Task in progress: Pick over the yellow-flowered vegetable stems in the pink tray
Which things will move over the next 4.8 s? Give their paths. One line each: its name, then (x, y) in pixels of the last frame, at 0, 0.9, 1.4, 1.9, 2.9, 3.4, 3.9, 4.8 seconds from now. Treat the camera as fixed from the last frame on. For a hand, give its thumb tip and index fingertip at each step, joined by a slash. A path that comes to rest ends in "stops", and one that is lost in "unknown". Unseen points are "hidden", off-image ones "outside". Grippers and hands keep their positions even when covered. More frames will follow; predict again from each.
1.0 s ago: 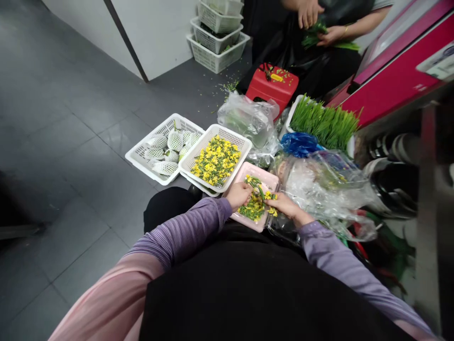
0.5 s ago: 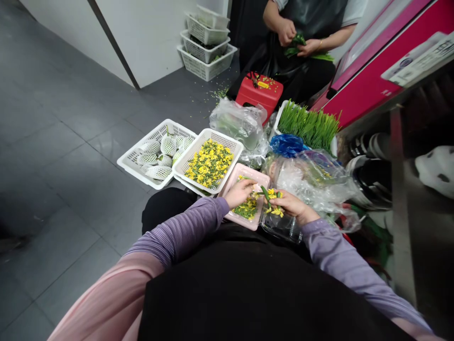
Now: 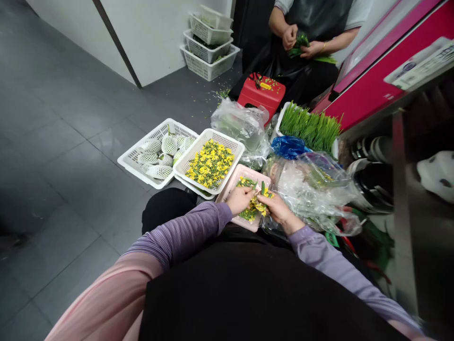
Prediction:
bunch of yellow-flowered stems: (265, 197) (273, 197) (248, 175) (244, 181) hidden hidden (298, 232) (254, 188)
left hand: (259, 191)/(259, 196) (256, 192)/(256, 193) (249, 200)/(252, 197) (236, 180)/(238, 177) unknown
right hand: (260, 196)/(260, 195) (264, 197)/(264, 195) (242, 166)/(244, 168) (238, 175)/(240, 175) (298, 227)/(300, 226) unknown

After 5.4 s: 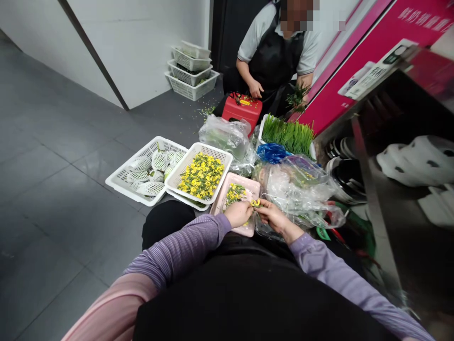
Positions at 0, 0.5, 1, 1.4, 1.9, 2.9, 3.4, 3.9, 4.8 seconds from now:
bunch of yellow-flowered stems: (255, 204) (248, 214) (245, 192) (238, 194) (246, 199) (261, 194) (262, 202) (250, 199) (255, 205)
left hand: (252, 208)/(251, 211) (252, 226)/(250, 228) (248, 226)/(245, 227) (250, 226)/(247, 230) (244, 197)/(245, 201) (254, 201)/(253, 205) (250, 199)/(253, 206) (246, 193)/(252, 198) (247, 194)/(250, 203)
right hand: (255, 209)/(254, 205) (247, 214)/(247, 216) (245, 187)/(244, 189) (240, 195)/(242, 193) (244, 203)/(243, 203) (255, 193)/(260, 197) (259, 197)/(262, 202) (244, 203)/(244, 202) (250, 199)/(252, 202)

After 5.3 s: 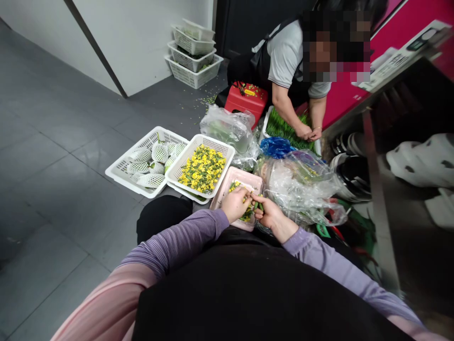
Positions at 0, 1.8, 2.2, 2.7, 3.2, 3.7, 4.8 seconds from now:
bunch of yellow-flowered stems: (256, 204) (239, 186) (255, 192) (257, 198) (254, 195) (237, 189) (256, 198)
left hand: (250, 198)/(252, 198) (247, 215)/(242, 219) (248, 197)/(249, 202) (250, 203)/(252, 210) (248, 204)/(249, 210) (245, 209)/(245, 212) (252, 197)/(251, 204)
right hand: (252, 196)/(253, 197) (238, 189)/(240, 186) (253, 190)/(254, 192) (254, 196)/(256, 198) (250, 195)/(253, 197) (241, 188)/(236, 187) (249, 203)/(251, 204)

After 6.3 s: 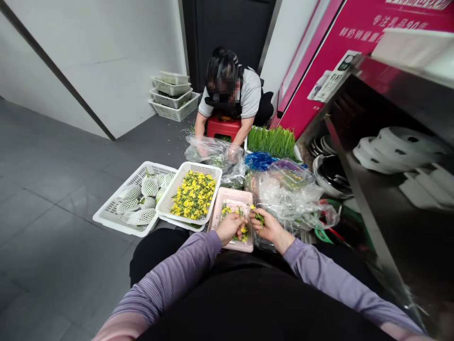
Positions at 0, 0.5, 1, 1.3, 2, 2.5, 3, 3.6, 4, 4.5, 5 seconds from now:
bunch of yellow-flowered stems: (258, 216) (255, 209) (250, 216) (252, 216) (246, 210) (244, 209) (252, 220) (230, 207) (239, 213) (248, 211) (240, 213)
left hand: (248, 217)/(247, 223) (248, 219)/(245, 222) (246, 220)/(246, 219) (246, 218)/(246, 220) (228, 213)/(229, 211) (236, 219)/(236, 219) (244, 229)/(246, 233) (242, 240)/(244, 244) (241, 238)/(242, 241) (244, 239)/(244, 244) (239, 229)/(240, 232)
right hand: (250, 211)/(252, 214) (248, 213)/(249, 211) (248, 222)/(248, 220) (249, 226)/(248, 224) (246, 213)/(246, 212) (243, 215)/(243, 214) (246, 218)/(248, 219) (230, 204)/(231, 204) (241, 214)/(240, 213) (247, 209)/(245, 210) (243, 215)/(243, 214)

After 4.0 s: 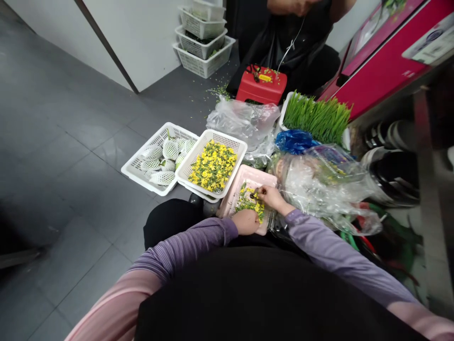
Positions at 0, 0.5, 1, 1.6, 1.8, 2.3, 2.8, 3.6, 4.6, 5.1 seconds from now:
bunch of yellow-flowered stems: (258, 194) (269, 196) (259, 194) (264, 214) (273, 213) (257, 196) (264, 203) (264, 215) (272, 214) (261, 193)
left hand: (258, 221)/(257, 225) (260, 224)/(259, 227) (256, 212)/(257, 215) (262, 221)/(262, 225) (261, 216)/(260, 224) (255, 216)/(252, 222) (261, 205)/(260, 208) (262, 213)/(261, 218) (263, 215)/(262, 218) (262, 219)/(262, 221)
right hand: (259, 196)/(258, 195) (269, 194)/(266, 193) (262, 197)/(261, 196) (268, 222)/(264, 223) (270, 214)/(266, 214) (256, 201)/(258, 201) (259, 207)/(264, 209) (263, 208)/(265, 211) (273, 215)/(268, 209) (264, 193)/(264, 195)

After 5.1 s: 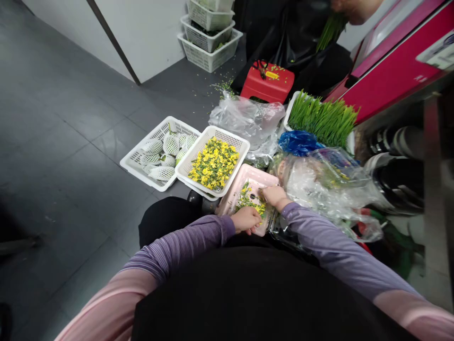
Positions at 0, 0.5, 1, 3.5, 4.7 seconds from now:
bunch of yellow-flowered stems: (261, 194) (276, 202) (250, 193) hidden (276, 225)
left hand: (262, 221)/(262, 224) (263, 223)/(263, 226) (260, 222)/(261, 225) (273, 212)/(271, 219) (270, 228)/(272, 221)
right hand: (264, 194)/(264, 196) (275, 193)/(275, 197) (249, 193)/(250, 192) unknown

